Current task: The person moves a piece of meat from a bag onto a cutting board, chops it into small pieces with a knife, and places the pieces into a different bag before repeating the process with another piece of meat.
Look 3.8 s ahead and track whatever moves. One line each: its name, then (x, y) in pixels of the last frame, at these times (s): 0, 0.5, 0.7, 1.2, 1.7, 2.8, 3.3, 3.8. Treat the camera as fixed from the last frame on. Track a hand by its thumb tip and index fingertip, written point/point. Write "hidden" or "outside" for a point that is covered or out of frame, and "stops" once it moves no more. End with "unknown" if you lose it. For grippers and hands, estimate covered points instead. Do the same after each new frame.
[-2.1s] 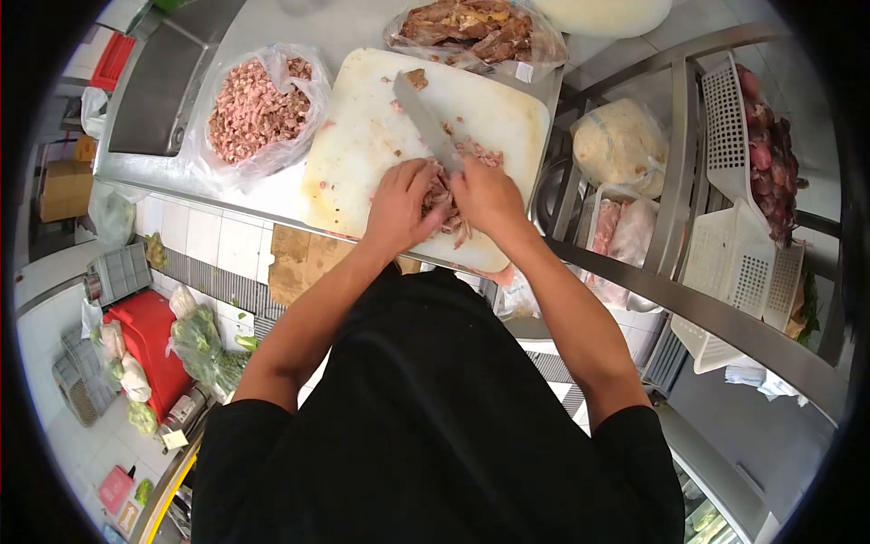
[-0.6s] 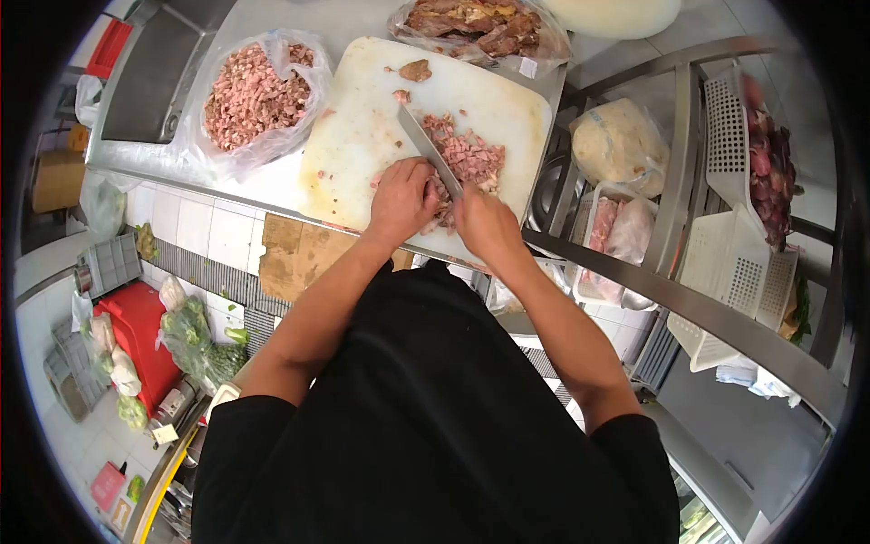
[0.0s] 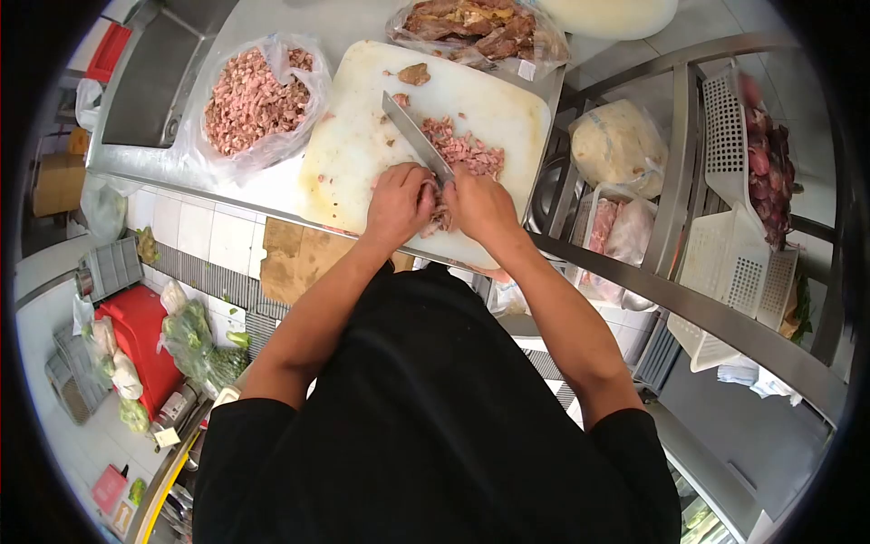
steel cleaver: (420, 141) (410, 140) (455, 205) (454, 203) (449, 203) (435, 192) (422, 141) (424, 196)
pile of chopped meat: (459, 160) (457, 157) (454, 166) (454, 164) (453, 164) (450, 167) stops
left hand: (427, 185)/(427, 173) (424, 191)/(424, 179) (420, 190)/(419, 176) (420, 193)/(418, 180) (419, 196)/(416, 183) (406, 194)/(405, 180) (422, 224)/(415, 190) (408, 200)/(407, 184)
right hand: (449, 180)/(460, 178) (447, 187)/(455, 182) (486, 247)/(495, 242) (492, 247)/(499, 245) (479, 246)/(487, 240) (474, 235)/(478, 223) (453, 187)/(461, 181) (460, 237)/(465, 230)

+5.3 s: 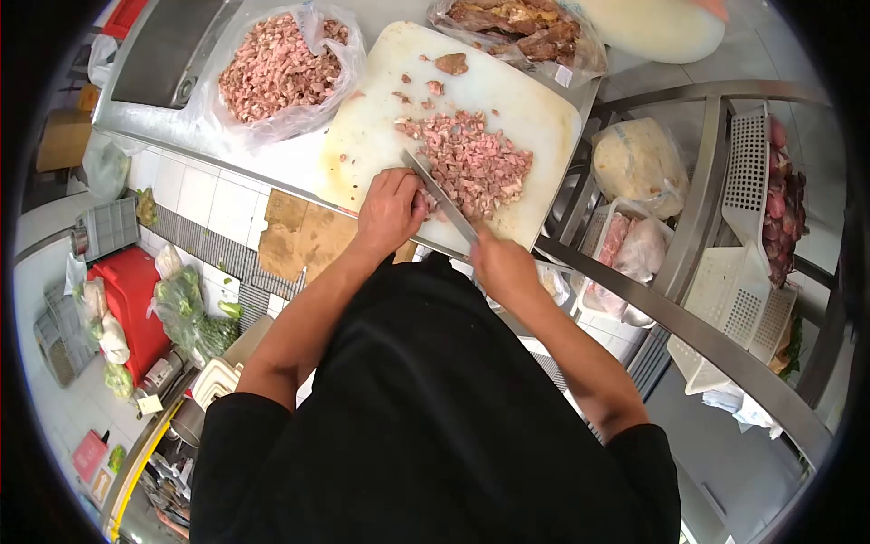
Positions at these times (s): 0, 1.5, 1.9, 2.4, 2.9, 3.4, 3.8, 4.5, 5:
steel cleaver: (442, 200) (448, 167) (461, 206) (413, 154) (420, 175) (419, 179) (446, 189) (439, 201) (413, 143)
left hand: (420, 195)/(421, 183) (396, 204)/(394, 184) (424, 198)/(420, 179) (421, 197)/(419, 183) (421, 198)/(420, 187) (416, 199)/(416, 190) (399, 203)/(401, 190) (404, 202)/(405, 192) (394, 195)/(376, 154)
right hand: (478, 243)/(484, 237) (481, 211)/(488, 207) (496, 250)/(507, 249) (457, 199)/(463, 196) (456, 213)/(463, 201) (453, 218)/(462, 214) (482, 231)/(490, 226) (481, 242)/(488, 235) (447, 192)/(459, 185)

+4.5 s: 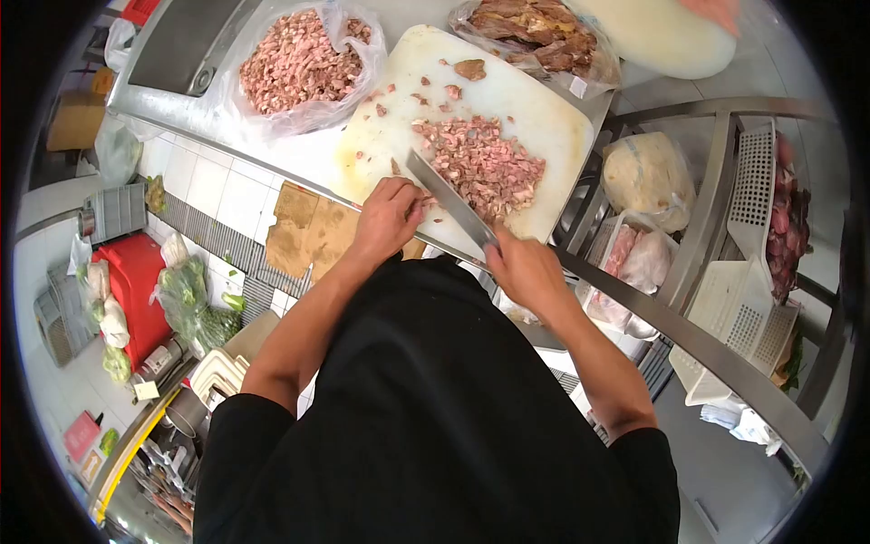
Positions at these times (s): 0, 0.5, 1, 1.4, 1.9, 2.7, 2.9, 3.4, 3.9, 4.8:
steel cleaver: (453, 203) (431, 145) (570, 183) (501, 149) (556, 223) (519, 168) (510, 146) (308, 33) (333, 20) (336, 103)
pile of chopped meat: (484, 166) (484, 166) (490, 179) (479, 180) (494, 175) (511, 139) (500, 117) (259, 30) (279, 52) hidden
left hand: (418, 202)/(419, 192) (409, 194)/(394, 153) (486, 133)/(473, 94) (433, 135)/(436, 121) (478, 188)/(450, 125) (524, 140)/(514, 118) (517, 117)/(504, 91) (304, 3)/outside (311, 31)/(295, 17) (292, 23)/(283, 8)
right hand: (492, 244)/(499, 238) (461, 194)/(473, 188) (575, 224)/(582, 231) (539, 191)/(547, 186) (552, 254)/(551, 257) (504, 196)/(500, 200) (496, 177)/(492, 182) (310, 65)/(317, 75) (342, 49)/(361, 55) (368, 125)/(372, 157)

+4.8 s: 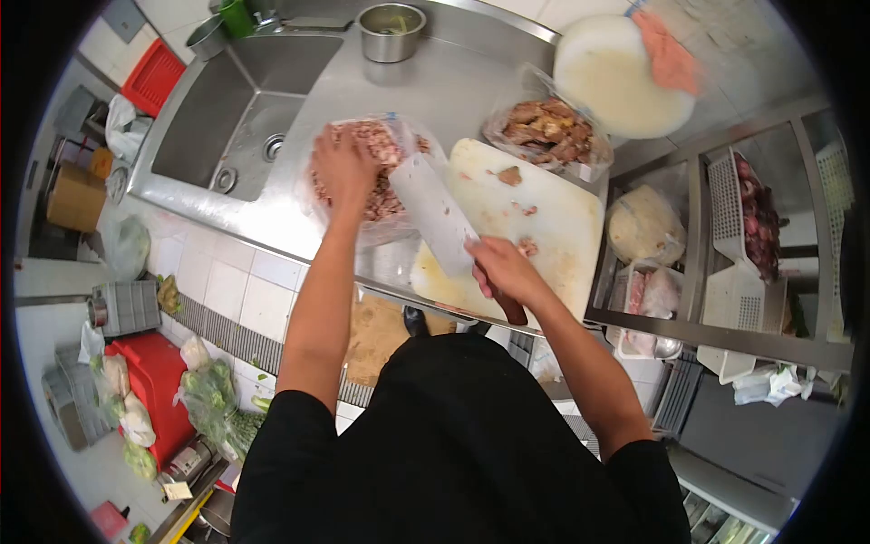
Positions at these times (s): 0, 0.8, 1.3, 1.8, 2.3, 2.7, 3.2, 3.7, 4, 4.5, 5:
steel cleaver: (438, 220) (554, 220) (576, 311) (541, 300) (490, 271) (490, 244) (619, 270) (583, 294) (582, 292) (581, 280) (581, 281)
long slab of cooked meat: hidden hidden hidden hidden hidden hidden hidden hidden hidden (557, 131) (544, 143)
left hand: (363, 137)/(349, 119) (520, 258)/(514, 245) (522, 282)/(526, 263) (536, 285)/(521, 244) (496, 226)/(487, 205) (330, 105)/(343, 116) (441, 106)/(438, 95) (548, 123)/(546, 119) (559, 111)/(551, 107) (581, 150)/(579, 136) (580, 133)/(574, 125)
right hand: (471, 239)/(474, 265) (573, 260)/(573, 249) (577, 337)/(571, 343) (536, 323)/(532, 328) (488, 291)/(480, 294) (501, 280)/(493, 277) (604, 320)/(607, 308) (585, 332)/(589, 322) (588, 331)/(590, 328) (588, 320)/(589, 314) (586, 321)/(589, 313)

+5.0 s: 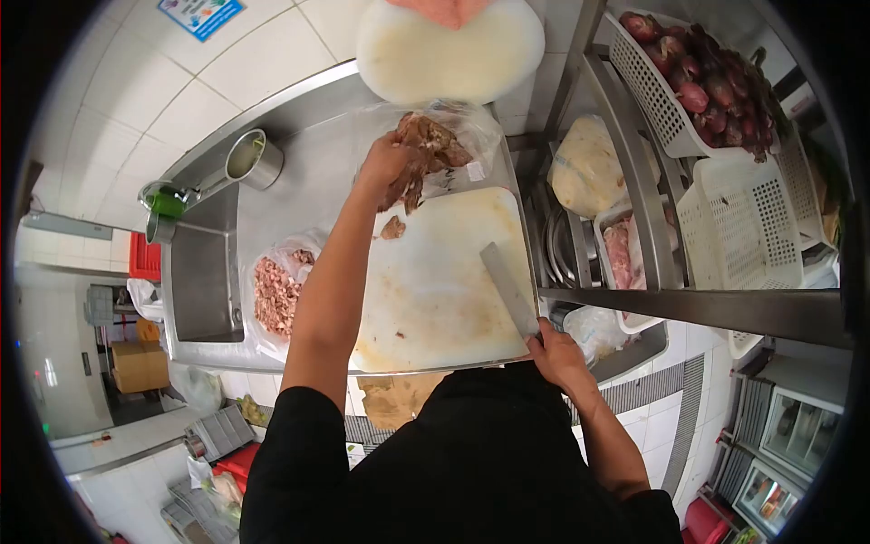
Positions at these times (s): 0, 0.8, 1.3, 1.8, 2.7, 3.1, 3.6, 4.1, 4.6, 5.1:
steel cleaver: (511, 292) (499, 284) (530, 284) (522, 301) (473, 298) (493, 238) (514, 270) stops
long slab of cooked meat: (408, 174) (444, 298) (435, 294) (418, 290) (413, 294) (414, 298) (422, 304) stops
left hand: (416, 148)/(414, 140) (433, 332)/(440, 317) (455, 308)/(455, 275) (459, 311)/(462, 288) (473, 318)/(470, 305) (471, 323)/(467, 308) (408, 226)/(402, 212) (342, 252)/(342, 243) (374, 411)/(376, 407) (347, 345)/(340, 330)
right hand: (530, 336)/(539, 321) (524, 325)/(535, 319) (546, 326)/(555, 324) (540, 342)/(548, 332) (499, 335)/(509, 329) (502, 284)/(512, 273) (533, 306)/(542, 293) stops

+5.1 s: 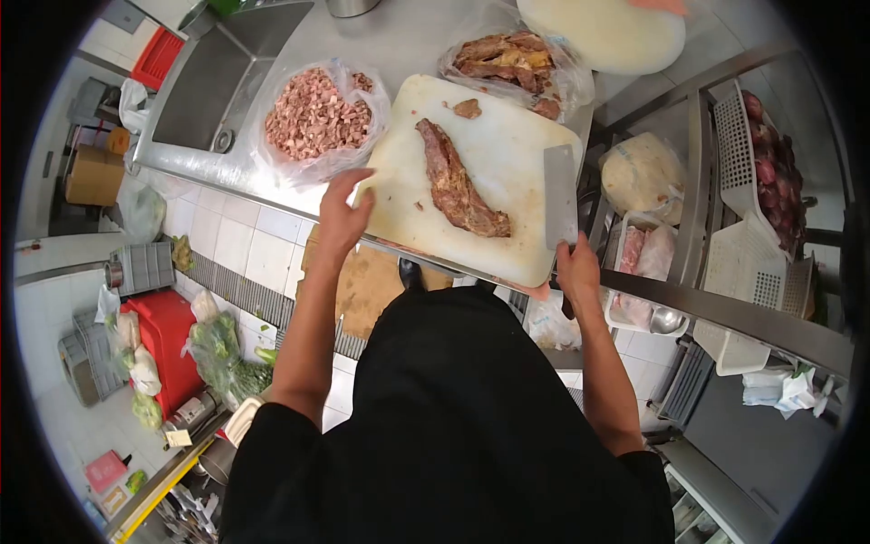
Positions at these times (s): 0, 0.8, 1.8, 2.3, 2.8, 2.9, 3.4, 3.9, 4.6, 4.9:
steel cleaver: (560, 200) (549, 197) (541, 231) (537, 239) (507, 189) (507, 188) (516, 218) (536, 243) (517, 211) (505, 204)
left hand: (367, 187)/(369, 167) (444, 119)/(439, 107) (502, 222)/(510, 214) (503, 226)/(511, 215) (503, 226)/(510, 215) (503, 225)/(512, 214) (498, 225)/(505, 211) (499, 224)/(503, 211) (491, 221)/(496, 206) (491, 222)/(496, 207)
right hand: (562, 238)/(571, 236) (549, 242)/(559, 240) (558, 280)/(565, 278) (560, 286)/(567, 280) (529, 235)/(534, 234) (531, 235)/(536, 234) (541, 265)/(545, 262) (560, 289)/(565, 283) (545, 258)/(548, 251) (528, 247)/(535, 246)

